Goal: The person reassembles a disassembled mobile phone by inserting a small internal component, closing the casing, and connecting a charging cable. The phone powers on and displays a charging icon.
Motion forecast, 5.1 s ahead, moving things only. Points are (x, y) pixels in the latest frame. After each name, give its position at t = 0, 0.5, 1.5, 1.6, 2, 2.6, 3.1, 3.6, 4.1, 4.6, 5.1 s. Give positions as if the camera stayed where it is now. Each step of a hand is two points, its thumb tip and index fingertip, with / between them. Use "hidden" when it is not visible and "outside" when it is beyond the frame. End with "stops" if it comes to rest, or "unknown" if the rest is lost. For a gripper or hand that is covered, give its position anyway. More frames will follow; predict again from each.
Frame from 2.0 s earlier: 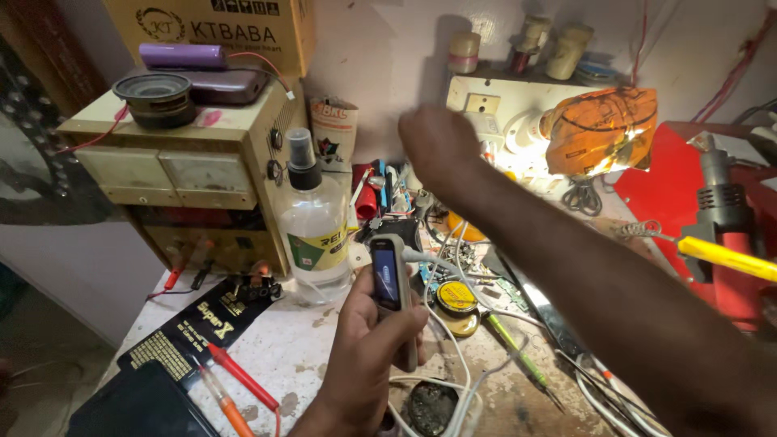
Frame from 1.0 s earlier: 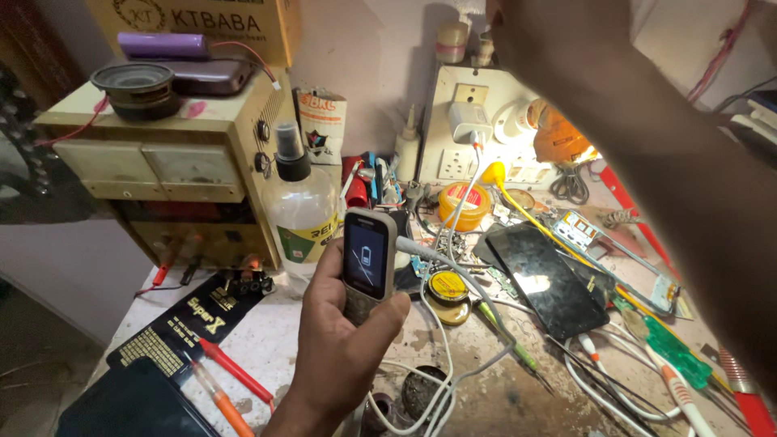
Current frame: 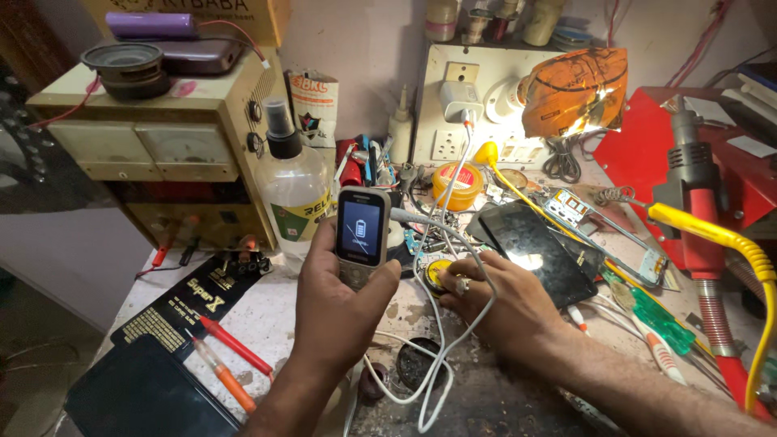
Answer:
grey keypad phone: (361, 239) (368, 241) (359, 253) (359, 254) (351, 245) (310, 235) (266, 209) (360, 240) (244, 209) (281, 213) (323, 223)
white charging cable: (443, 346) (445, 336) (461, 309) (458, 318) (440, 341) (426, 356) (373, 324) (405, 344) (369, 310) (383, 330) (414, 336)
small yellow-lidded tin: (439, 276) (438, 277) (585, 22) (576, 22) (577, 30) stops
green precision screwdriver: (493, 311) (493, 311) (493, 311) (493, 311) (493, 311) (469, 309) (500, 302) stops
small maroon wire spool: (373, 381) (373, 381) (373, 381) (373, 381) (373, 381) (373, 381) (373, 381) (491, 395) (537, 335) stops
beige phone back cover: hidden hidden hidden hidden hidden outside outside outside (318, 429) (373, 436) (340, 409)
metal tweezers: (352, 401) (352, 401) (352, 401) (352, 401) (352, 401) (352, 401) (352, 401) (352, 401) (352, 401) (390, 368) (391, 367)
left hand: (397, 265)/(374, 230) (409, 261)/(378, 231) (394, 271)/(367, 238) (395, 273)/(367, 241) (390, 267)/(362, 228) (344, 249)/(321, 209) (312, 213)/(268, 191) (400, 257)/(366, 228) (291, 214)/(245, 181) (327, 218)/(285, 191) (335, 240)/(329, 210)
right hand: (445, 304)/(445, 285) (436, 304)/(452, 284) (571, 32)/(587, 17) (558, 37)/(577, 20) (600, 31)/(611, 19) (473, 325)/(476, 320) (407, 382)/(416, 327) (484, 391)/(489, 371) outside outside/(375, 411) outside

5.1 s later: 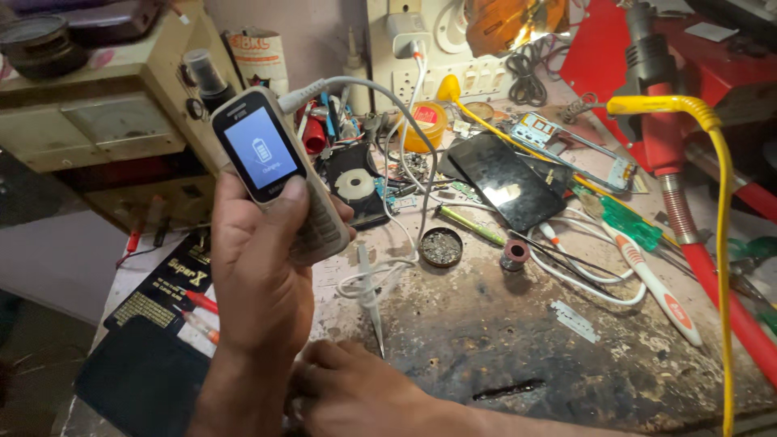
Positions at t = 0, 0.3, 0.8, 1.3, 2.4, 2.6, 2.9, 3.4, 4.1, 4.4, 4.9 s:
grey keypad phone: (279, 174) (317, 184) (398, 186) (562, 186) (455, 166) (481, 174) (463, 176) (470, 191) (471, 195) (474, 190) (476, 187)
white charging cable: (388, 267) (411, 283) (455, 273) (638, 186) (500, 259) (502, 267) (498, 268) (502, 273) stops
beige phone back cover: (329, 344) (311, 334) (284, 320) (284, 320) hidden hidden hidden hidden hidden hidden hidden
metal tweezers: (370, 299) (372, 288) (447, 306) stops
left hand: (293, 187)/(285, 160) (334, 195)/(319, 161) (423, 192)/(402, 166) (587, 192)/(549, 159) (464, 180)/(448, 141) (478, 190)/(468, 145) (456, 197)/(451, 152) (456, 215)/(453, 174) (455, 214)/(464, 187) (458, 210)/(467, 187) (459, 208)/(467, 186)
right hand: (316, 432)/(300, 412) (368, 376)/(370, 321) (343, 395)/(340, 360) (320, 384)/(307, 354) (503, 240)/(500, 228) (500, 201)/(481, 178) (485, 195)/(460, 182) (490, 211)/(465, 193) (493, 215)/(465, 197) (497, 212)/(470, 194) (497, 209)/(470, 190)

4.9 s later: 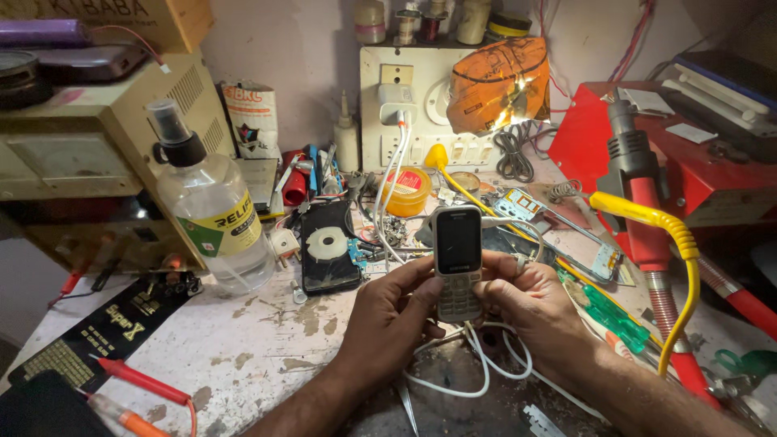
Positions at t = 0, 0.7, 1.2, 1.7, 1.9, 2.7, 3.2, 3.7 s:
right hand: (479, 288)/(453, 264) (478, 290)/(453, 265) (476, 293)/(450, 267) (476, 293)/(450, 266) (477, 294)/(451, 267) (475, 292)/(449, 267) (479, 276)/(448, 264) (480, 273)/(448, 261)

